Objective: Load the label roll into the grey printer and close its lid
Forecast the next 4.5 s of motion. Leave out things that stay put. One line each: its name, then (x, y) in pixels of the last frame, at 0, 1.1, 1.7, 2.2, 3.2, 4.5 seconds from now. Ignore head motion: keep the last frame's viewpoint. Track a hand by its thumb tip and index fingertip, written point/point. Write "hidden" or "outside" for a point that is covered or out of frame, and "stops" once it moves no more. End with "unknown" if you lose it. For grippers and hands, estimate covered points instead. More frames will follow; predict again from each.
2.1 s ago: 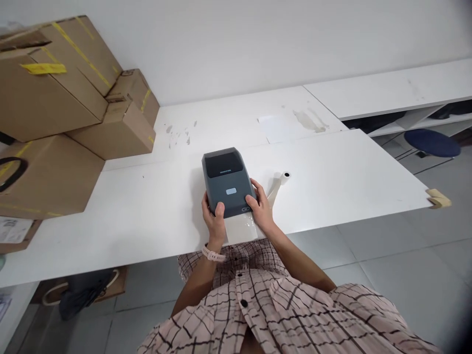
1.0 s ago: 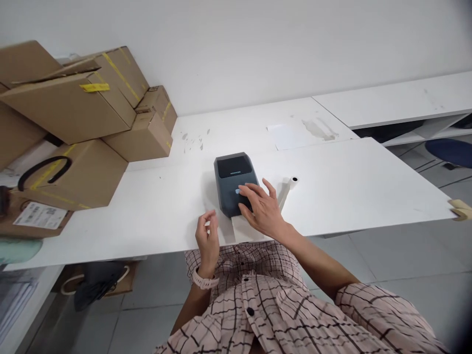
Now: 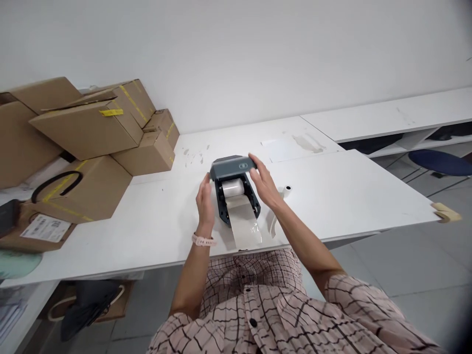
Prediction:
grey label printer: (235, 189) (228, 175) (230, 177) (229, 177) (230, 176) (234, 190)
wide white label roll: (233, 188) (232, 186) (266, 179) (264, 183) stops
small narrow white paper roll: (287, 191) (287, 191) (287, 191) (294, 185) (232, 196) hidden
left hand: (209, 187)/(209, 176) (220, 197)/(219, 191) (219, 197)/(219, 191) (220, 197)/(219, 190) (228, 193)/(218, 184) (211, 205)/(207, 197)
right hand: (250, 171)/(247, 155) (238, 196)/(219, 171) (268, 183)/(262, 161) (291, 193)/(279, 188) (246, 211)/(235, 210) (253, 175)/(242, 171)

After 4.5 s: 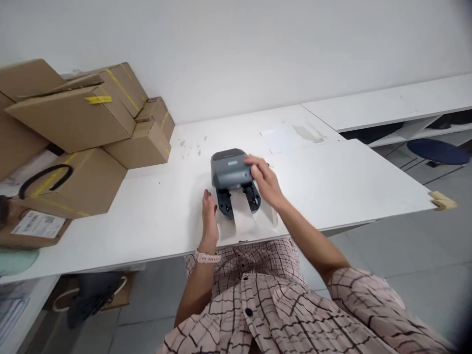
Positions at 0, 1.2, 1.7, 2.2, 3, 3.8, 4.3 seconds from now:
grey label printer: (235, 181) (236, 185) (236, 185) (230, 170) stops
wide white label roll: (265, 173) (265, 173) (265, 173) (265, 173) (265, 173) (265, 173) (254, 159)
small narrow white paper roll: hidden hidden hidden (235, 187) (236, 184) (288, 185) (288, 185)
left hand: (210, 197)/(206, 190) (251, 222)/(246, 234) (220, 217)/(228, 227) (227, 184)/(215, 177) (217, 188)/(208, 172) stops
right hand: (254, 166)/(242, 162) (249, 197)/(239, 184) (257, 199)/(258, 182) (246, 152)/(249, 133) (243, 189)/(227, 182) (290, 172)/(281, 159) (257, 170)/(245, 159)

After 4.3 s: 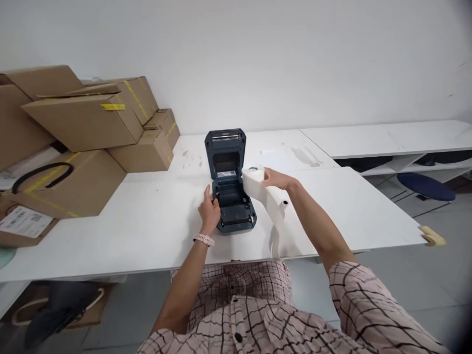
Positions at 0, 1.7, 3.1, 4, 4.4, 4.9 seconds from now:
grey label printer: (229, 182) (228, 182) (234, 202) (234, 200) (233, 197) (229, 185)
wide white label roll: (254, 179) (230, 196) stops
left hand: (215, 201)/(209, 185) (227, 219)/(213, 206) (243, 240)/(239, 247) (217, 221)/(212, 207) (207, 192)/(208, 182) (218, 203)/(216, 197)
right hand: (255, 189)/(245, 176) (247, 124)/(233, 129) (247, 212)/(254, 199) (254, 221)/(259, 203) (256, 181)/(254, 165) (225, 176)/(220, 161)

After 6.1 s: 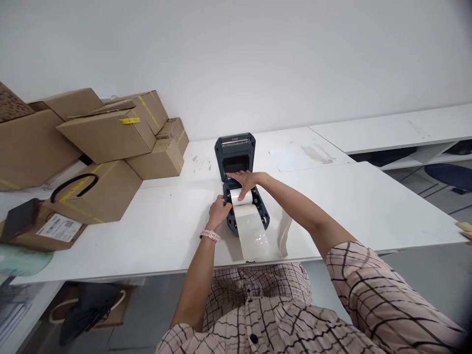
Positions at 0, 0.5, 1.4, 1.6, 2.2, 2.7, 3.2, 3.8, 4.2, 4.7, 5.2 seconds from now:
grey label printer: (239, 182) (238, 180) (239, 183) (239, 184) (238, 183) (239, 182) (239, 181) (238, 181) (238, 181) (239, 185) (244, 201)
wide white label roll: (241, 197) (241, 197) (272, 178) (272, 183) (273, 188) stops
small narrow white paper roll: (299, 205) (299, 205) (299, 205) (299, 205) (299, 199) (239, 201) stops
left hand: (229, 204)/(227, 199) (229, 204)/(227, 198) (228, 204)/(227, 198) (228, 205)/(227, 198) (229, 204)/(227, 198) (230, 204)/(228, 198) (233, 202)/(227, 199) (235, 201)/(228, 198) (232, 200)/(229, 199) (227, 225)/(230, 216) (225, 210)/(220, 203)
right hand: (240, 203)/(226, 173) (243, 204)/(227, 178) (273, 185)/(268, 160) (272, 188)/(269, 168) (299, 206)/(290, 201) (240, 205)/(233, 199) (251, 228)/(239, 222) (251, 227)/(241, 222) (252, 233)/(242, 226) (255, 120)/(247, 124) (259, 201)/(253, 188)

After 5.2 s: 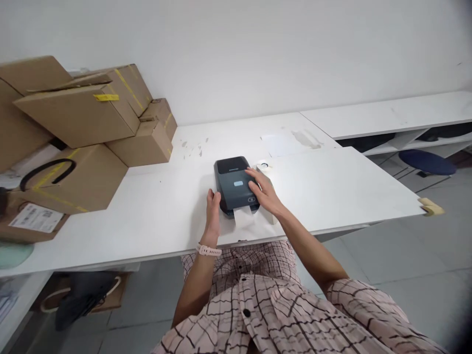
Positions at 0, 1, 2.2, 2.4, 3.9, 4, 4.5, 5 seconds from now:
grey label printer: (236, 184) (237, 187) (234, 170) (231, 167) stops
wide white label roll: (263, 168) (263, 168) (263, 168) (263, 168) (263, 168) (263, 168) (262, 168) (230, 177)
small narrow white paper roll: (234, 187) (234, 187) (234, 187) (234, 187) (293, 184) stops
left hand: (217, 193)/(212, 188) (248, 219)/(243, 228) (226, 189)/(218, 184) (229, 188)/(218, 181) (221, 189)/(215, 173) stops
right hand: (251, 183)/(244, 171) (251, 191)/(256, 180) (253, 146)/(257, 125) (242, 144)/(245, 126) (295, 188)/(288, 182) (297, 187)/(289, 176) (263, 174)/(256, 162) (233, 188)/(224, 175)

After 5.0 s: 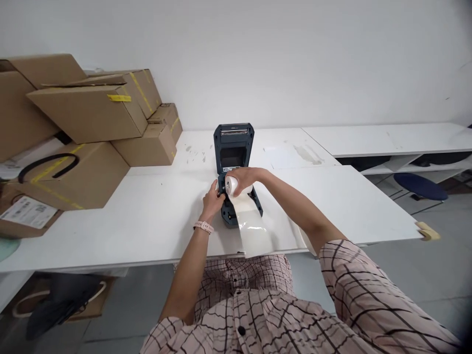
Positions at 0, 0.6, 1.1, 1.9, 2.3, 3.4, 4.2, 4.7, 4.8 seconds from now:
grey label printer: (236, 174) (234, 174) (235, 173) (242, 182) (241, 192) (241, 194) (241, 194) (244, 187) (242, 183)
left hand: (223, 195)/(217, 179) (222, 195)/(217, 180) (224, 193)/(219, 183) (231, 212)/(220, 200) (234, 202)/(221, 190) (250, 234)/(244, 246) (222, 209)/(219, 198) (215, 192)/(219, 181) (209, 180)/(215, 173)
right hand: (237, 196)/(228, 182) (235, 212)/(228, 199) (238, 229)/(230, 213) (266, 144)/(249, 144) (253, 199)/(260, 186) (254, 204)/(256, 187) (265, 209)/(267, 193) (268, 189)/(263, 173) (262, 162)/(261, 146)

